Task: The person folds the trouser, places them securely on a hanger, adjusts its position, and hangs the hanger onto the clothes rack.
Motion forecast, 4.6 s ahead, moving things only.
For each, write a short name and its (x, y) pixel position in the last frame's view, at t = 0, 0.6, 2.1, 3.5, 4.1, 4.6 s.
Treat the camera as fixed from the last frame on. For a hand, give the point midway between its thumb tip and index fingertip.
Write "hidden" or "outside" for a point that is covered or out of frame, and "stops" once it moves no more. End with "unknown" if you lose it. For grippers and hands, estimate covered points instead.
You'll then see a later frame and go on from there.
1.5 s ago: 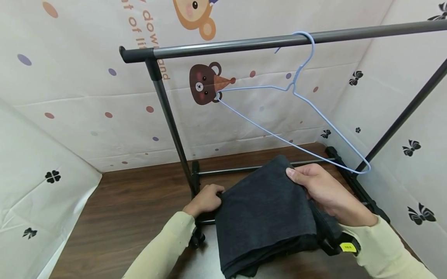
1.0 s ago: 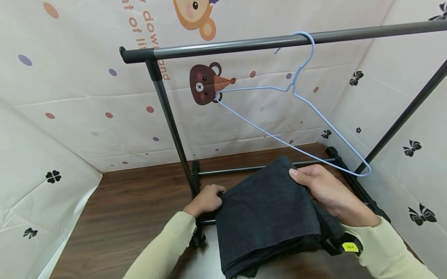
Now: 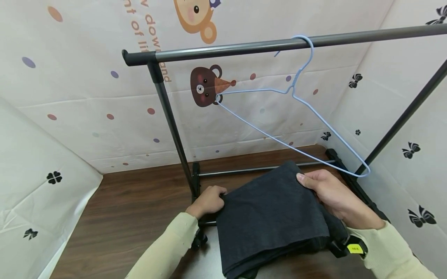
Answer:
right hand: (295, 183) (298, 184) (300, 185) (303, 186) stops

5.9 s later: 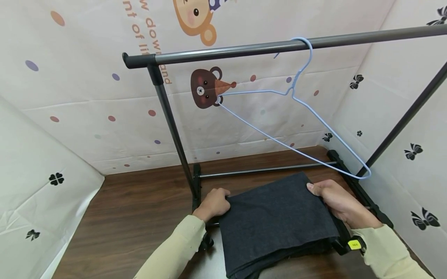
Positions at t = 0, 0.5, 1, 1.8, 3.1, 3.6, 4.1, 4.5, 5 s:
left hand: (230, 204) (230, 203) (230, 203) (231, 202) (232, 202) (232, 202) (234, 204) (233, 206) (239, 205)
right hand: (307, 192) (308, 193) (308, 195) (309, 199) (310, 208) (315, 228) (327, 234) (331, 228) (337, 226)

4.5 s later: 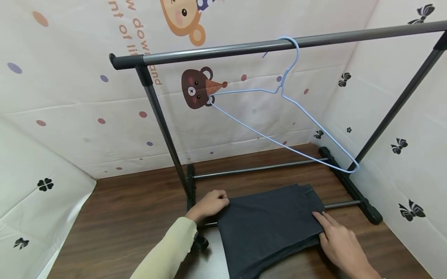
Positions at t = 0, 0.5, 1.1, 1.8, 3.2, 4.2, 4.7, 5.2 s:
left hand: (227, 205) (233, 204) (229, 204) (224, 223) (223, 229) (227, 237) (203, 215) (187, 210)
right hand: (323, 223) (329, 221) (317, 203) unknown

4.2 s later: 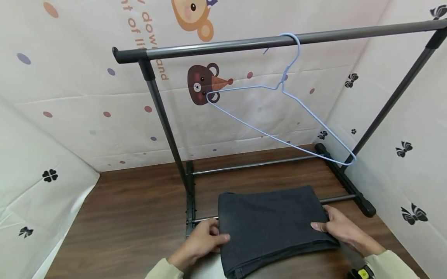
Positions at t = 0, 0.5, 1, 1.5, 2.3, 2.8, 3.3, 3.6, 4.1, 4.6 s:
left hand: (228, 234) (205, 211) (190, 206) (179, 199) (176, 183) (175, 173) (176, 165) unknown
right hand: (318, 216) (317, 216) (317, 215) (318, 213) (320, 207) stops

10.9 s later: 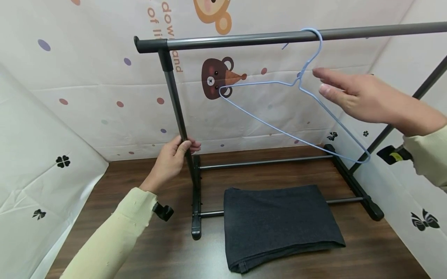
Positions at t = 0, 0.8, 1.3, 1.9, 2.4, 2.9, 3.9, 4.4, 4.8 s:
light blue wire hanger: (298, 111) (294, 116) (295, 118) (299, 115) (303, 119) (301, 131) (308, 141) (308, 146) (307, 151)
right hand: (323, 75) (294, 79) (292, 78) (299, 68) (305, 67) (309, 74) (312, 92) (313, 97) (312, 104)

